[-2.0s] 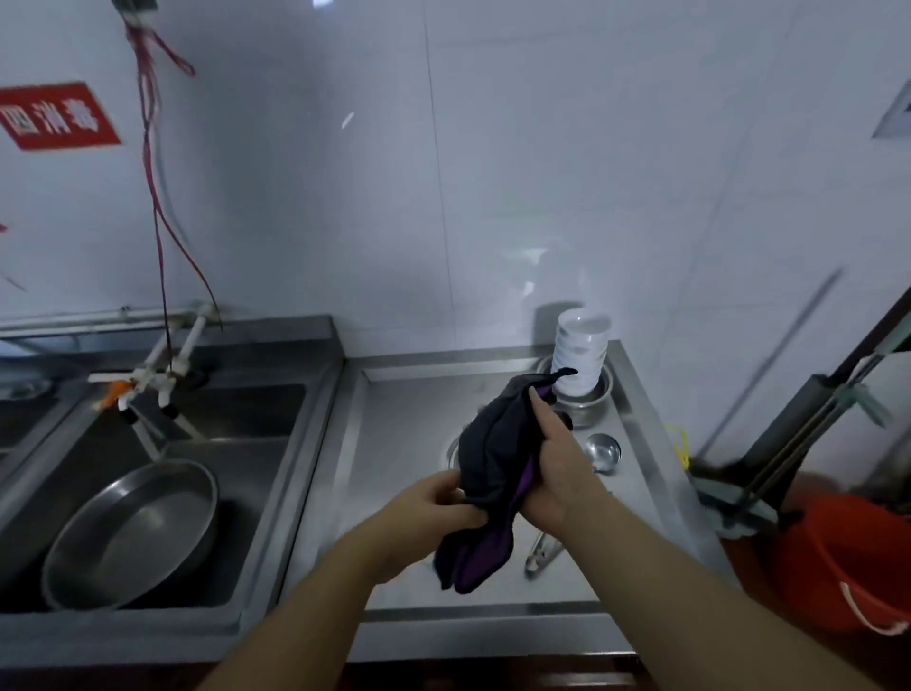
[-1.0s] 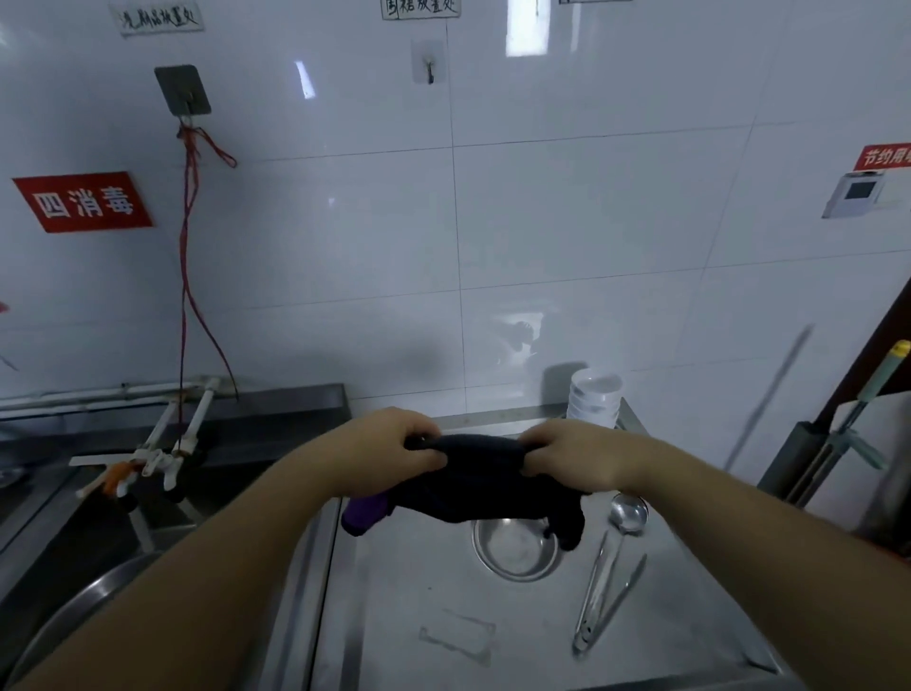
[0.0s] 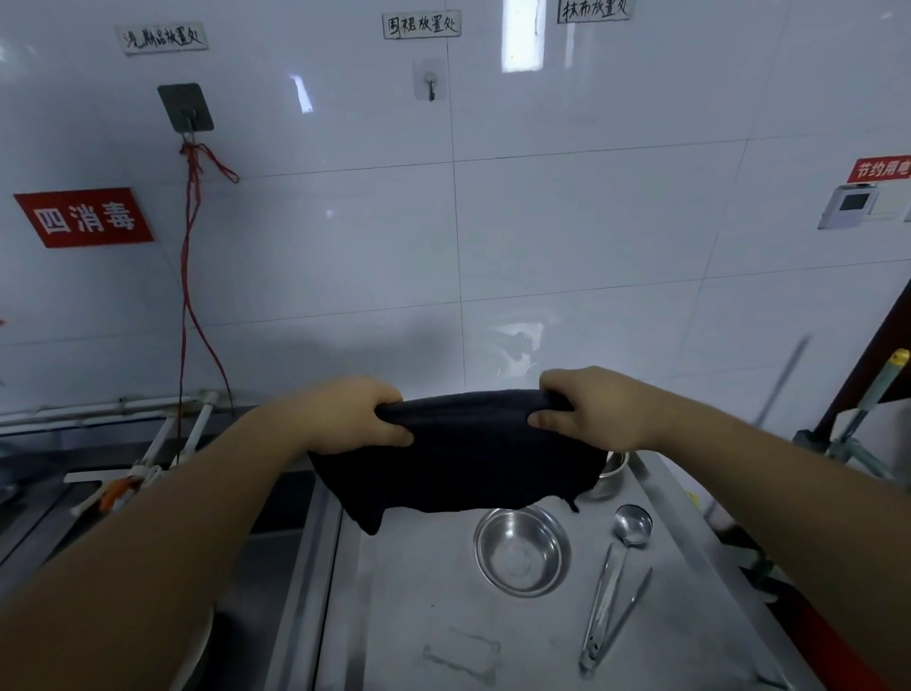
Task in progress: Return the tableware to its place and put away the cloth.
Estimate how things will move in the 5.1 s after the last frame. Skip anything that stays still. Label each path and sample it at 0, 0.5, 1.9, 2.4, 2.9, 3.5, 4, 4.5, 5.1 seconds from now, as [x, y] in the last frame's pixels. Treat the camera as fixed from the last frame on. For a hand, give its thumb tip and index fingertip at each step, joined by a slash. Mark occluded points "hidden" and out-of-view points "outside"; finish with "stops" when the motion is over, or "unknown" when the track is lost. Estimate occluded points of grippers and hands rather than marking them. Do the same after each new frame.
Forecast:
dark cloth with purple lining: [467, 453] [477, 472] [706, 553] outside outside outside outside outside outside
left hand: [414, 433]/[397, 433] [394, 441]/[369, 448] [592, 546]/[603, 556] outside outside outside outside [611, 647]/[582, 622] [621, 634]/[592, 604]
right hand: [529, 415]/[561, 411] [581, 422]/[594, 422] [819, 520]/[815, 526] [863, 683]/[859, 690] [789, 673]/[783, 679] outside/[742, 690] outside/[727, 669] [698, 647]/[689, 620] [676, 646]/[680, 630]

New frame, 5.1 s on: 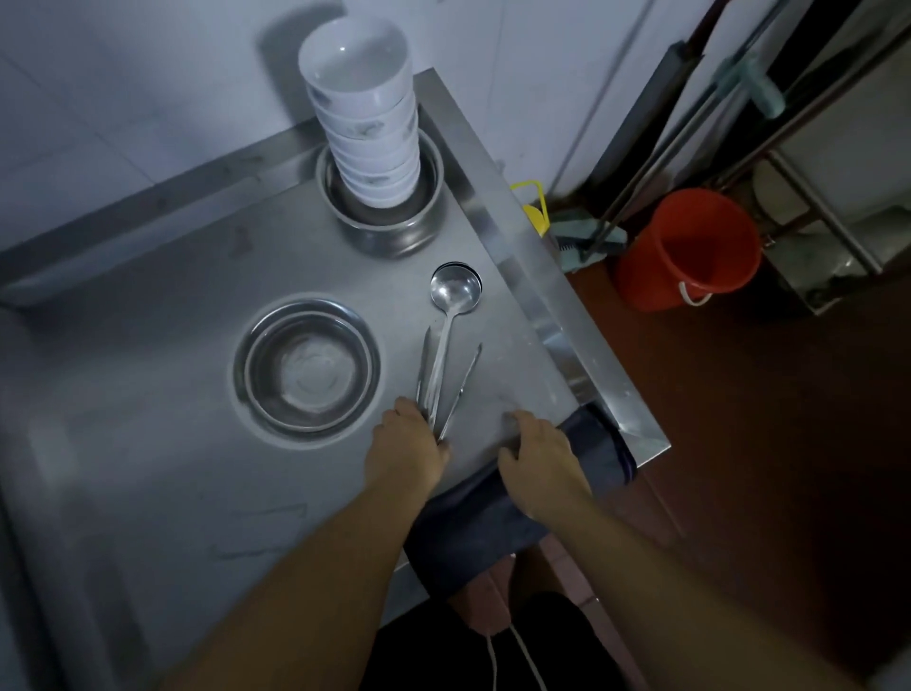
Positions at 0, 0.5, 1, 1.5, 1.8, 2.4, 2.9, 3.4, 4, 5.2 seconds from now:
metal serving tongs: [443, 399] [418, 414] [350, 455] [348, 460] [340, 454] [266, 425] [101, 645] outside hidden hidden
nested steel ladles: [444, 342] [444, 342] [453, 355] [462, 351] [481, 350] [409, 315] [281, 326] outside hidden hidden
left hand: [447, 441]/[412, 417] [426, 462]/[393, 448] [357, 490]/[331, 482] [359, 492]/[334, 482] [353, 495]/[328, 486] [305, 480]/[273, 475] outside outside unknown
right hand: [507, 446]/[513, 415] [490, 441]/[495, 416] [424, 383]/[454, 381] [444, 374]/[456, 367] [466, 380]/[467, 376] [435, 344]/[454, 353] [343, 371]/[394, 379] outside unknown

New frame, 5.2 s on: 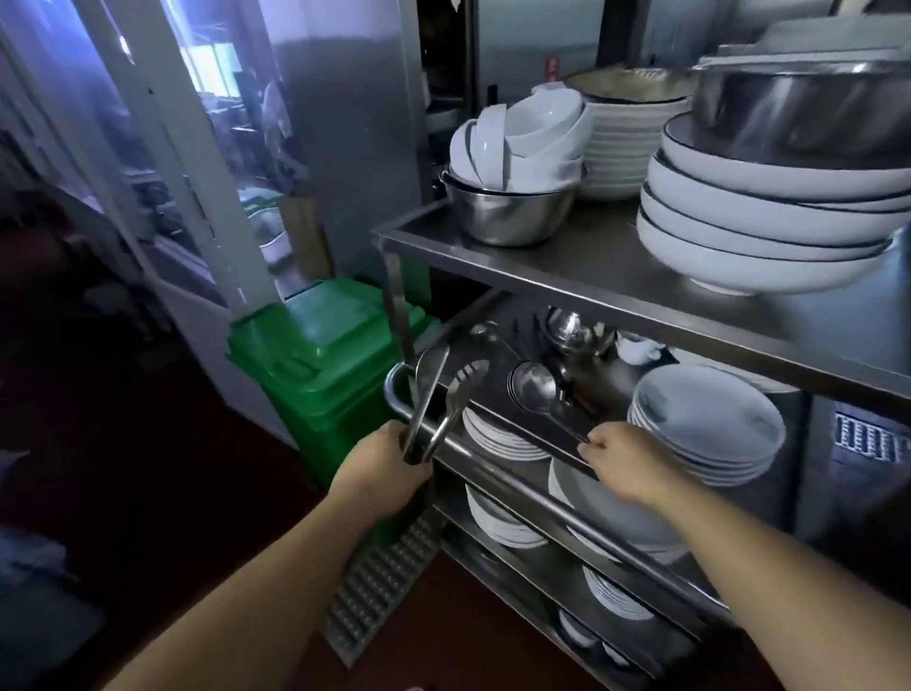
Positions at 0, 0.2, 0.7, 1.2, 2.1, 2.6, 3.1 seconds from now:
metal serving tongs: [434, 417] [437, 366] [488, 345] [497, 356] [483, 365] [480, 364] [475, 348]
nested steel ladles: [567, 423] [551, 391] [584, 387] [591, 394] [549, 394] [552, 407] [551, 404]
left hand: [429, 469]/[418, 446] [418, 414]/[416, 397] [462, 371]/[463, 354] [464, 358]/[478, 352] [464, 363]/[492, 350] [468, 371]/[494, 354] [489, 381]/[511, 365]
right hand: [581, 446]/[605, 468] [558, 418]/[573, 441] [589, 410]/[590, 425] [595, 408]/[595, 420] [559, 412]/[558, 416] [568, 418]/[568, 424] [569, 418]/[575, 417]

